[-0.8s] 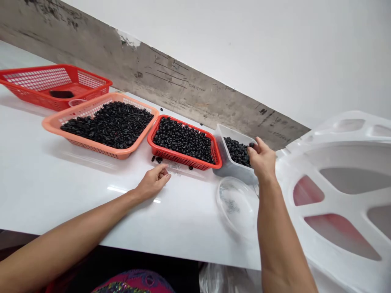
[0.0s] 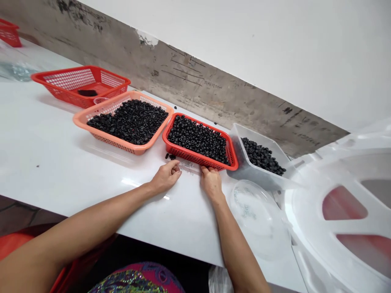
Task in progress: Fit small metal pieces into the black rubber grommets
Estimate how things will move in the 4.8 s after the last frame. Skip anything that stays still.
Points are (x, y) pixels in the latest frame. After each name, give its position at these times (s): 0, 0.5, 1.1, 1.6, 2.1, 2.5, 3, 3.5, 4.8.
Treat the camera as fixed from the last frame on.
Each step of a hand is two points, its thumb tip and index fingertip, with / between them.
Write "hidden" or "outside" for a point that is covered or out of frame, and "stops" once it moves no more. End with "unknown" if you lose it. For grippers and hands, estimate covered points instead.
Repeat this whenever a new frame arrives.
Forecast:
black rubber grommet: (198, 170) (186, 177) (180, 170) (180, 173) (182, 175) (183, 176) (181, 172) (181, 173) (162, 147)
left hand: (180, 172)/(183, 164) (189, 182)/(191, 180) (182, 174)/(182, 168) (183, 176)/(182, 171) (187, 179)/(188, 177) (184, 180)/(187, 179) (184, 174)/(183, 169) (183, 175)/(184, 170) (161, 150)/(162, 145)
right hand: (204, 172)/(201, 168) (187, 177)/(186, 176) (193, 174)/(189, 174) (191, 175)/(191, 174) (187, 178)/(188, 177) (189, 175)/(188, 175) stops

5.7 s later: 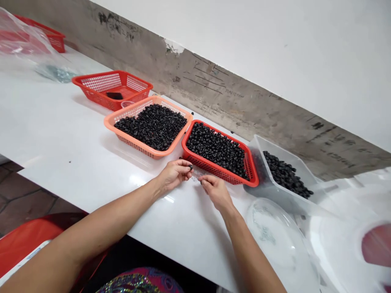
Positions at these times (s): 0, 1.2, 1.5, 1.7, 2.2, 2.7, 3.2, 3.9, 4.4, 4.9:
black rubber grommet: (191, 167) (204, 193) (203, 193) (203, 194) (204, 196) (203, 198) (206, 200) (206, 199) hidden hidden
left hand: (192, 170)/(192, 165) (205, 196)/(204, 193) (201, 195)/(204, 194) (200, 196)/(204, 196) (201, 196)/(207, 197) (199, 199)/(204, 201) (203, 200)/(209, 204) (212, 207)/(212, 202) (208, 202)/(209, 189) (190, 174)/(191, 167)
right hand: (201, 179)/(197, 180) (209, 196)/(206, 194) (208, 197)/(204, 196) (209, 199)/(203, 197) (208, 200)/(203, 198) (205, 199)/(203, 200) (210, 203)/(205, 197) (208, 202)/(200, 199) (207, 198)/(203, 190) (293, 167)/(302, 161)

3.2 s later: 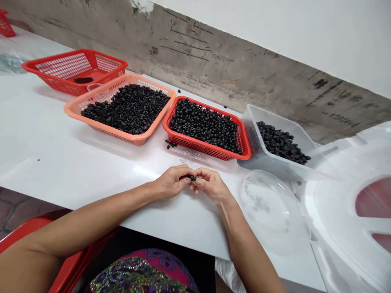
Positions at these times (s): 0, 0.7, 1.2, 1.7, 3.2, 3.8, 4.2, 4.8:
left hand: (190, 179)/(196, 182) (198, 184)/(199, 179) (194, 180)/(196, 167) (175, 155)/(176, 148) (169, 148)/(172, 139) (209, 134)/(209, 125) unknown
right hand: (196, 181)/(192, 176) (192, 180)/(186, 179) (193, 176)/(190, 169) (288, 130)/(298, 122) (200, 163)/(196, 156) (202, 164)/(197, 162) (199, 171)/(190, 168) (206, 168)/(197, 166)

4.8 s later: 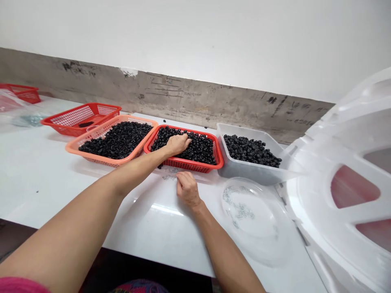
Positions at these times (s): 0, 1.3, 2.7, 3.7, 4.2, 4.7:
black rubber grommet: hidden hidden (192, 184) (192, 184) (193, 178) (191, 173)
left hand: (191, 139)/(186, 140) (197, 181)/(201, 173) (174, 177)/(179, 176) unknown
right hand: (181, 180)/(173, 179) (205, 171)/(203, 170) (198, 174)/(195, 170) (195, 176)/(194, 174) (190, 178)/(191, 177) (188, 171)/(189, 172)

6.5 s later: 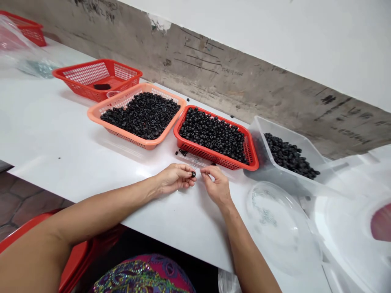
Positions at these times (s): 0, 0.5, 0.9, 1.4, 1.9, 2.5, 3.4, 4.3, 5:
black rubber grommet: (193, 174) (194, 178) (187, 161) (183, 158) (176, 146) (185, 163) (194, 174) (194, 176) (195, 180)
small black rubber cap: hidden hidden hidden hidden hidden (188, 169) (198, 174) hidden hidden
left hand: (193, 176)/(195, 172) (196, 178)/(196, 177) (187, 162)/(190, 158) (182, 159)/(184, 154) (178, 148)/(176, 145) (187, 167)/(189, 163) (196, 174)/(197, 171) (195, 178)/(197, 176) (193, 181)/(200, 182)
right hand: (205, 173)/(200, 173) (199, 178)/(197, 178) (205, 171)/(201, 168) (200, 171)/(196, 165) (199, 172)/(195, 169) (194, 174)/(190, 170) (201, 176)/(195, 169) (198, 179)/(194, 176) (197, 180)/(196, 181)

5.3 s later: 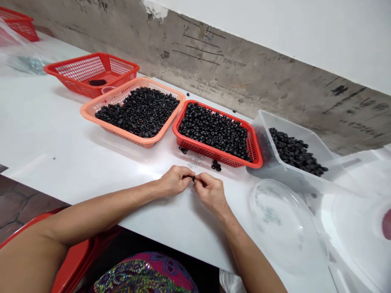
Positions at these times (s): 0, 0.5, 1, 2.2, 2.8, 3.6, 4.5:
black rubber grommet: (194, 178) (196, 180) (201, 184) hidden (195, 171) (195, 174) (195, 176)
left hand: (190, 179)/(198, 182) (194, 182)/(200, 187) (199, 186)/(209, 183) (200, 180)/(205, 173) (197, 172)/(195, 169) (198, 176)/(197, 172) (193, 179)/(199, 177)
right hand: (196, 181)/(192, 183) (197, 179)/(199, 180) (206, 186)/(200, 180) (198, 177)/(195, 174) (205, 175)/(201, 169) (202, 175)/(203, 171) (201, 178)/(197, 177)

